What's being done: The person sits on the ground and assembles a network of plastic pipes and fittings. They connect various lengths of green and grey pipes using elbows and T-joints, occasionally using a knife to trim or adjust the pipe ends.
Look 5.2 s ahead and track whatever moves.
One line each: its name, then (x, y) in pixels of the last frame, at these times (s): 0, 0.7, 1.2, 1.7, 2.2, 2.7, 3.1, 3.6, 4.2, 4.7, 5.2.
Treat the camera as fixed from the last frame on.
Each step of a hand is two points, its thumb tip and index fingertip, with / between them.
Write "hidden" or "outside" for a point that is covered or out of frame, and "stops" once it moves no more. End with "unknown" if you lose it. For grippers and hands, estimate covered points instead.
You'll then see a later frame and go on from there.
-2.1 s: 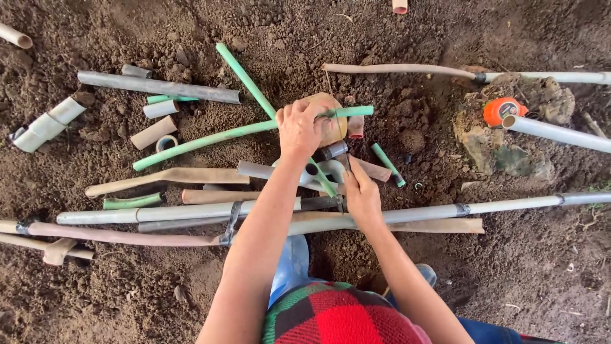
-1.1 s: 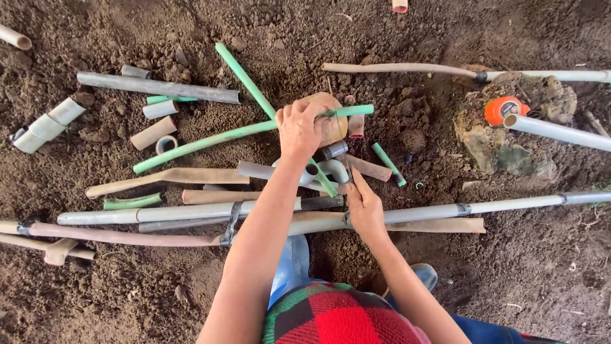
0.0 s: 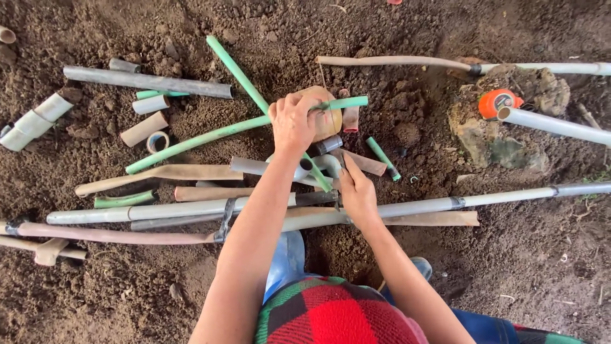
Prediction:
thin hacksaw blade: (334, 124) (339, 107) (334, 108) (331, 108) (335, 110) (338, 127) (339, 126) (338, 123) (339, 128) stops
right hand: (347, 171)/(349, 154) (349, 148)/(349, 140) (341, 152)/(342, 143) (344, 152)/(344, 142) (347, 155)/(346, 144) (351, 171)/(352, 160) (352, 174)/(352, 161) (350, 166)/(351, 152) (350, 175)/(352, 162) stops

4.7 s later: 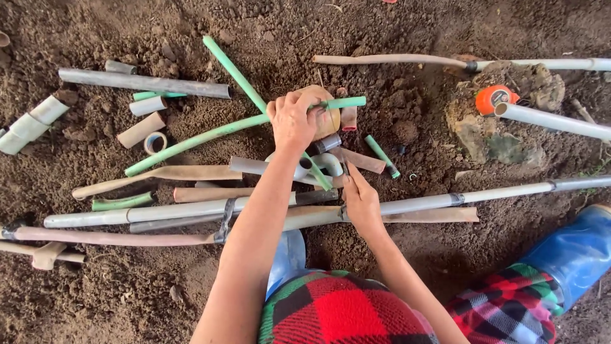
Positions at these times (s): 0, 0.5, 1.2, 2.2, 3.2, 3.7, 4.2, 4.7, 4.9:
thin hacksaw blade: (334, 129) (336, 129) (331, 110) (333, 119) (332, 112) (331, 111) (332, 112) (333, 112) (337, 127)
right hand: (348, 175)/(349, 162) (349, 177)/(348, 163) (340, 157)/(342, 143) (339, 163)/(342, 149) (338, 159)/(342, 145) (339, 159)/(343, 144) (342, 160)/(343, 145) (341, 159)/(344, 143) (349, 173)/(350, 158)

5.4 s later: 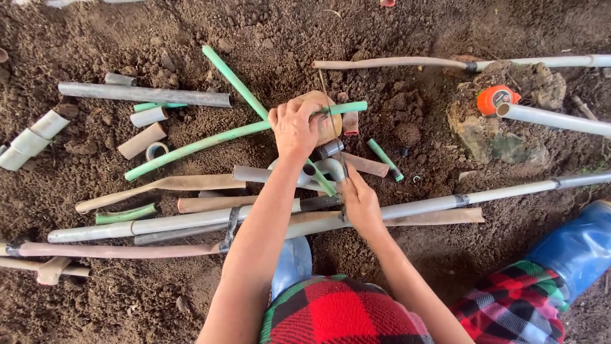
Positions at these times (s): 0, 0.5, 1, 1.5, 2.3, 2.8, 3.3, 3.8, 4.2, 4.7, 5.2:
thin hacksaw blade: (335, 130) (336, 133) (337, 134) (339, 137) (331, 117) (331, 112) stops
right hand: (346, 175)/(348, 160) (348, 181)/(350, 166) (348, 182)/(349, 166) (351, 183)/(351, 168) (340, 162)/(342, 148) (342, 160)/(343, 144) (340, 160)/(343, 145) (340, 161)/(339, 145) (336, 159)/(338, 142) (337, 160)/(340, 146) (342, 158)/(344, 144)

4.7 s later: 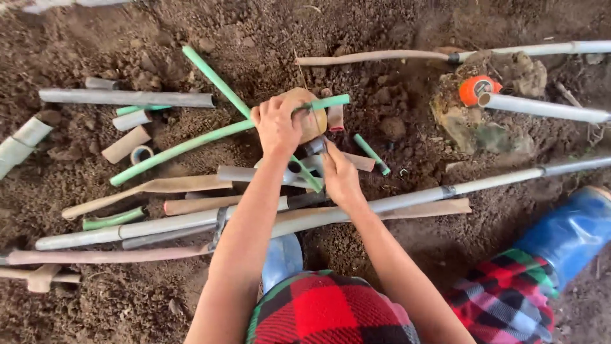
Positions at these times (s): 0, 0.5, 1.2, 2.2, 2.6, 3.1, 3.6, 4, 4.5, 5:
thin hacksaw blade: (315, 115) (315, 111) (320, 125) (319, 125) (314, 110) (313, 114) (311, 113) (320, 130) (329, 139) (325, 145)
right hand: (325, 159)/(328, 144) (330, 156)/(332, 142) (332, 176)/(335, 158) (329, 172)/(330, 155) (325, 155)/(327, 140) (322, 156)/(326, 141) (321, 152)/(324, 137) (334, 176)/(338, 163) (349, 188)/(345, 175) (342, 191)/(339, 179)

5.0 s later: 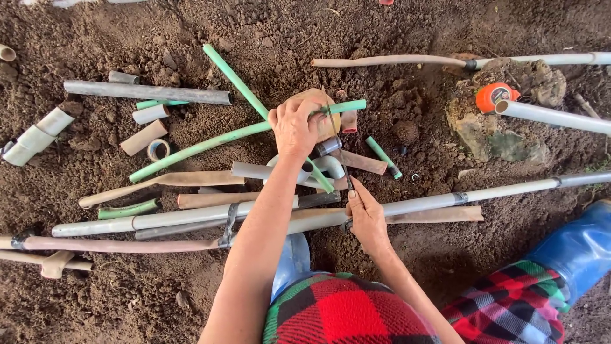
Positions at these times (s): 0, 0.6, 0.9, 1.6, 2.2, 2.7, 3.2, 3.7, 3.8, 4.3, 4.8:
thin hacksaw blade: (339, 144) (338, 143) (336, 137) (334, 127) (336, 134) (336, 135) (336, 134) (334, 130) (337, 139) (336, 133) (336, 134)
right hand: (355, 191)/(352, 179) (353, 191)/(351, 178) (351, 185)/(349, 172) (346, 174)/(345, 161) (348, 183)/(347, 169) (349, 184)/(347, 168) (346, 182)/(348, 165) (346, 178)/(347, 162) (350, 186)/(349, 170) (346, 182)/(347, 165) (345, 182)/(347, 165)

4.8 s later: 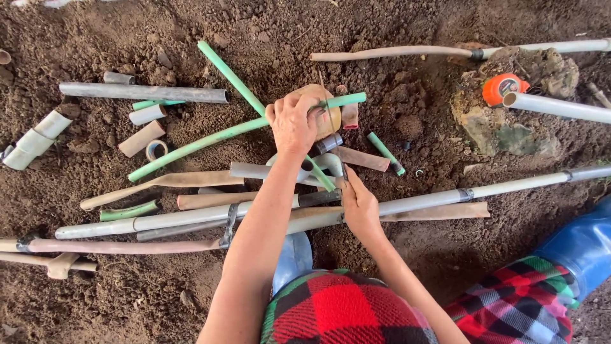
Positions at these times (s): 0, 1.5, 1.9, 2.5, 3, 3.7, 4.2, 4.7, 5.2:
thin hacksaw blade: (334, 132) (333, 129) (329, 118) (333, 127) (333, 127) (330, 122) (330, 122) (330, 122) (332, 128)
right hand: (344, 180)/(346, 163) (343, 178)/(345, 162) (338, 164)/(341, 149) (341, 175)/(345, 159) (342, 176)/(344, 159) (339, 168)/(343, 153) (339, 165)/(343, 150) (338, 166)/(343, 151) (343, 175)/(346, 158)

